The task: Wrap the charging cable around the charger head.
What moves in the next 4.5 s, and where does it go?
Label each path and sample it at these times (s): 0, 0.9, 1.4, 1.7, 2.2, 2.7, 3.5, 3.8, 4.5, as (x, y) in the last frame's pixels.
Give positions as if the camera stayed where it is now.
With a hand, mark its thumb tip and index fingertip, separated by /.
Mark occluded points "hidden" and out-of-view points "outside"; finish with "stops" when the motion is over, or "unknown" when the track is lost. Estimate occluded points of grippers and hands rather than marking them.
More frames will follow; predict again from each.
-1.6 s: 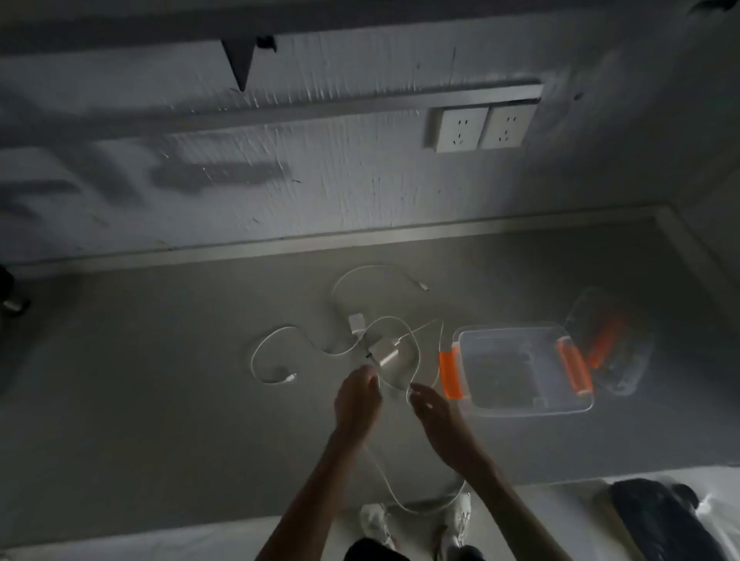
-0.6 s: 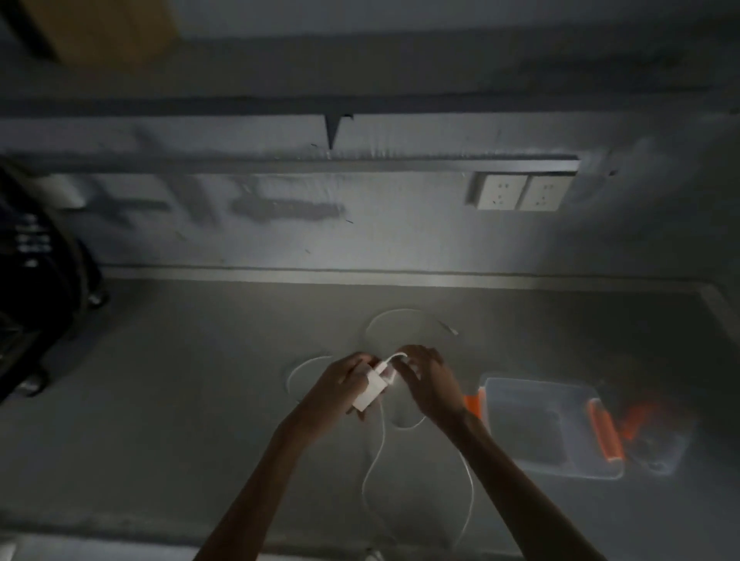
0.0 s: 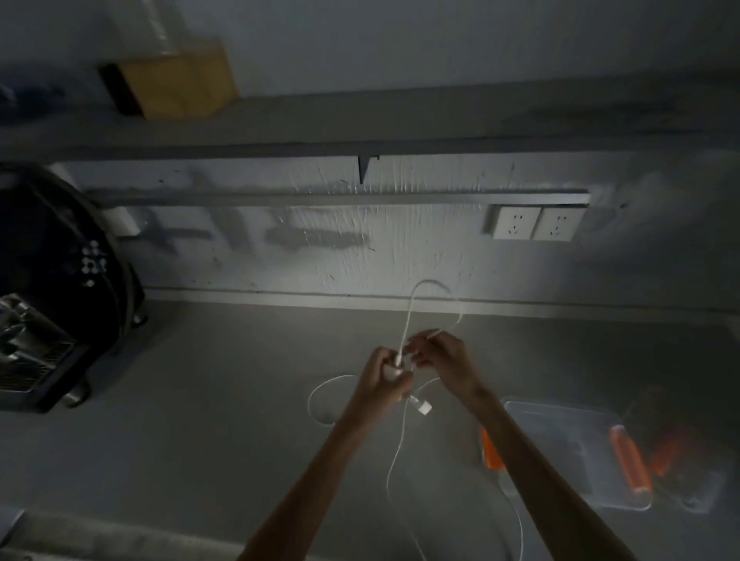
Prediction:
large white charger with cable: (393, 370) (390, 299) (386, 404) (383, 440) (400, 398) (424, 372) (421, 365) (450, 378) (395, 315)
left hand: (407, 376)/(400, 371) (399, 274)/(390, 260) (399, 393)/(403, 380) (397, 428)/(396, 428) (403, 371)/(414, 375) (427, 364)/(429, 363) (429, 367)/(422, 351) (440, 377)/(448, 344) (388, 325)/(388, 306)
right hand: (422, 346)/(413, 347) (414, 354)/(408, 334) (414, 326)/(400, 320) (468, 368)/(463, 377) (413, 364)/(402, 377) (424, 375)/(420, 391) (451, 378)/(443, 379) (464, 306)/(457, 302) (422, 400)/(408, 410)

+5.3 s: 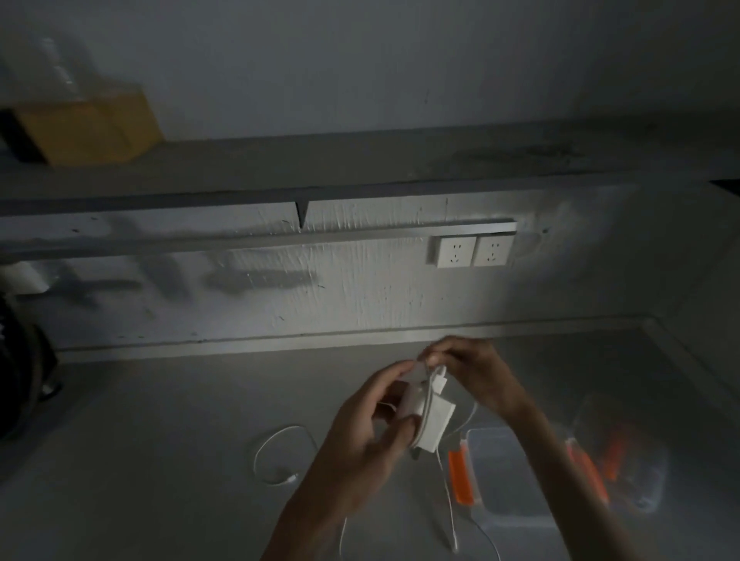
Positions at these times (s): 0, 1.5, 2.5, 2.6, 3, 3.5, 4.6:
large white charger with cable: (429, 418) (370, 376) (370, 368) (345, 361) (412, 441) (422, 465) (397, 383)
left hand: (413, 419)/(417, 367) (367, 386)/(360, 354) (368, 391)/(359, 355) (341, 370)/(330, 350) (405, 435)/(409, 412) (423, 461)/(416, 423) (403, 388)/(374, 357)
right hand: (428, 358)/(419, 359) (389, 447)/(378, 463) (375, 427)/(372, 446) (374, 447)/(363, 455) (426, 456)/(431, 456) (421, 418)/(431, 389) (436, 409)/(417, 378)

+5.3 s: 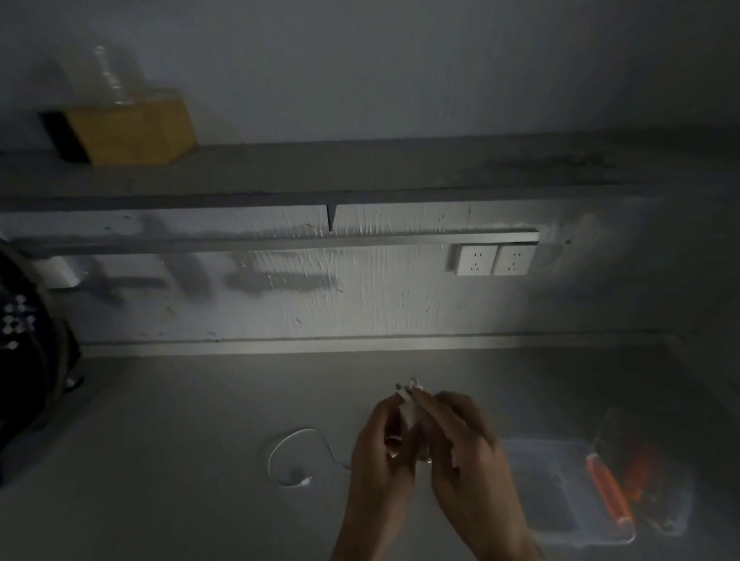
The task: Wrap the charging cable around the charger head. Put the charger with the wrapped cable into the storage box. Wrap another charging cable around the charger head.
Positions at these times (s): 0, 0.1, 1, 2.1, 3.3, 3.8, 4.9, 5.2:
large white charger with cable: (409, 413) (407, 420) (453, 465) (516, 467) (503, 482) stops
small white charger with cable: (407, 451) (407, 451) (407, 451) (407, 451) (407, 451) (408, 452) (281, 415) (379, 453)
left hand: (422, 422)/(425, 399) (413, 426)/(424, 414) (447, 469)/(457, 434) (495, 486)/(480, 461) (485, 464)/(477, 461) (408, 490)/(401, 458) (283, 418)/(286, 417) (376, 464)/(383, 444)
right hand: (427, 425)/(409, 389) (407, 415)/(398, 398) (458, 423)/(449, 418) (523, 466)/(524, 482) (514, 479)/(531, 476) (472, 462)/(461, 459) (322, 536)/(315, 549) (395, 418)/(390, 421)

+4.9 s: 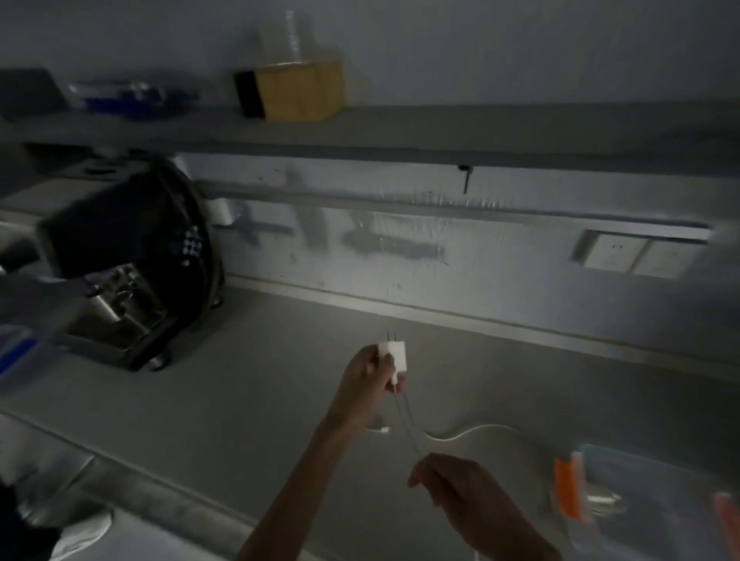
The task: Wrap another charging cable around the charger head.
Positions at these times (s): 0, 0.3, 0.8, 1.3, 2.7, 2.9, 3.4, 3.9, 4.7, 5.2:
small white charger with cable: (393, 356) (488, 410) (543, 425) (462, 373) (466, 368) (523, 412) (498, 388) (479, 384) (461, 370) (516, 394)
left hand: (394, 360)/(395, 360) (482, 420)/(493, 404) (552, 432)/(561, 412) (462, 371)/(465, 396) (459, 366)/(458, 377) (517, 408)/(519, 411) (497, 385)/(503, 367) (479, 389)/(471, 388) (459, 382)/(463, 382) (511, 389)/(512, 374)
right hand: (420, 467)/(411, 476) (518, 379)/(510, 382) (537, 386)/(539, 393) (487, 504)/(464, 477) (505, 453)/(491, 449) (560, 384)/(543, 380) (494, 400)/(491, 422) (548, 417)/(526, 413) (462, 473)/(460, 489) (490, 443)/(477, 462)

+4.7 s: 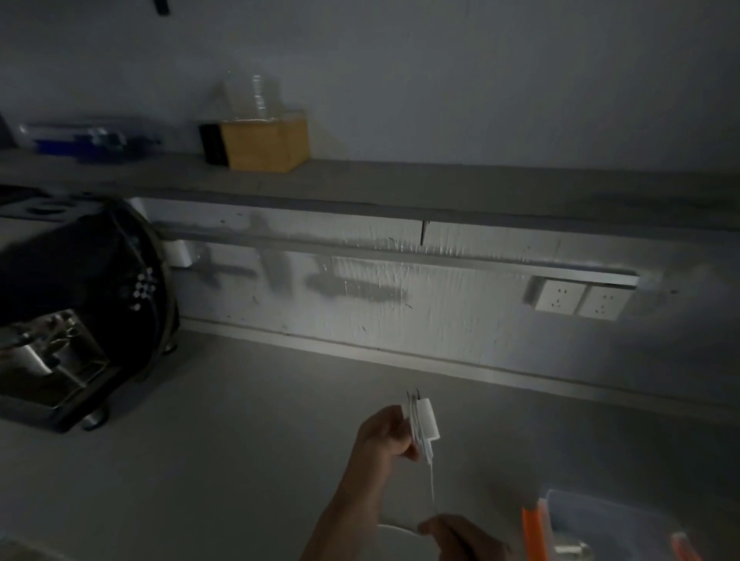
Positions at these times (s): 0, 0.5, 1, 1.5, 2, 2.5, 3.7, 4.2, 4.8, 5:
small white charger with cable: (422, 422) (476, 445) (494, 472) (485, 471) (429, 397) (523, 440) (511, 449) (485, 485) (496, 496) (480, 484)
left hand: (419, 437)/(423, 436) (468, 444)/(469, 426) (491, 468)/(477, 466) (474, 466)/(477, 446) (419, 405)/(424, 395) (514, 444)/(524, 421) (495, 446)/(499, 427) (482, 476)/(481, 455) (485, 489)/(489, 470) (473, 480)/(479, 460)
right hand: (425, 537)/(423, 556) (453, 500)/(440, 523) (538, 506)/(524, 511) (468, 444)/(455, 453) (469, 504)/(450, 512) (533, 381)/(530, 381) (503, 399)/(497, 398) (502, 401)/(500, 398) (524, 424)/(517, 427) (468, 470)/(468, 484)

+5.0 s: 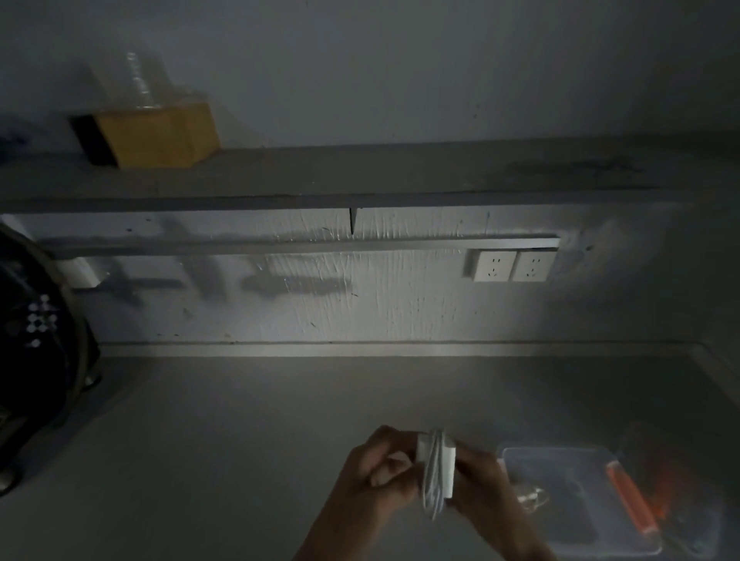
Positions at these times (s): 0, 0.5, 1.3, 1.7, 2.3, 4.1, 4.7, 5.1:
small white charger with cable: (436, 471) (400, 459) (416, 454) (399, 427) (426, 460) (431, 469) (431, 476) (442, 470)
left hand: (427, 472)/(431, 449) (403, 457)/(395, 448) (416, 463)/(420, 442) (415, 452)/(397, 410) (427, 428)/(440, 427) (416, 436)/(429, 451) (411, 446)/(427, 458) (421, 431)/(446, 448)
right hand: (424, 458)/(426, 471) (436, 497)/(419, 501) (430, 445)/(414, 429) (416, 458)/(404, 431) (439, 446)/(416, 409) (427, 475)/(415, 462) (434, 472)/(430, 473) (454, 453)/(440, 454)

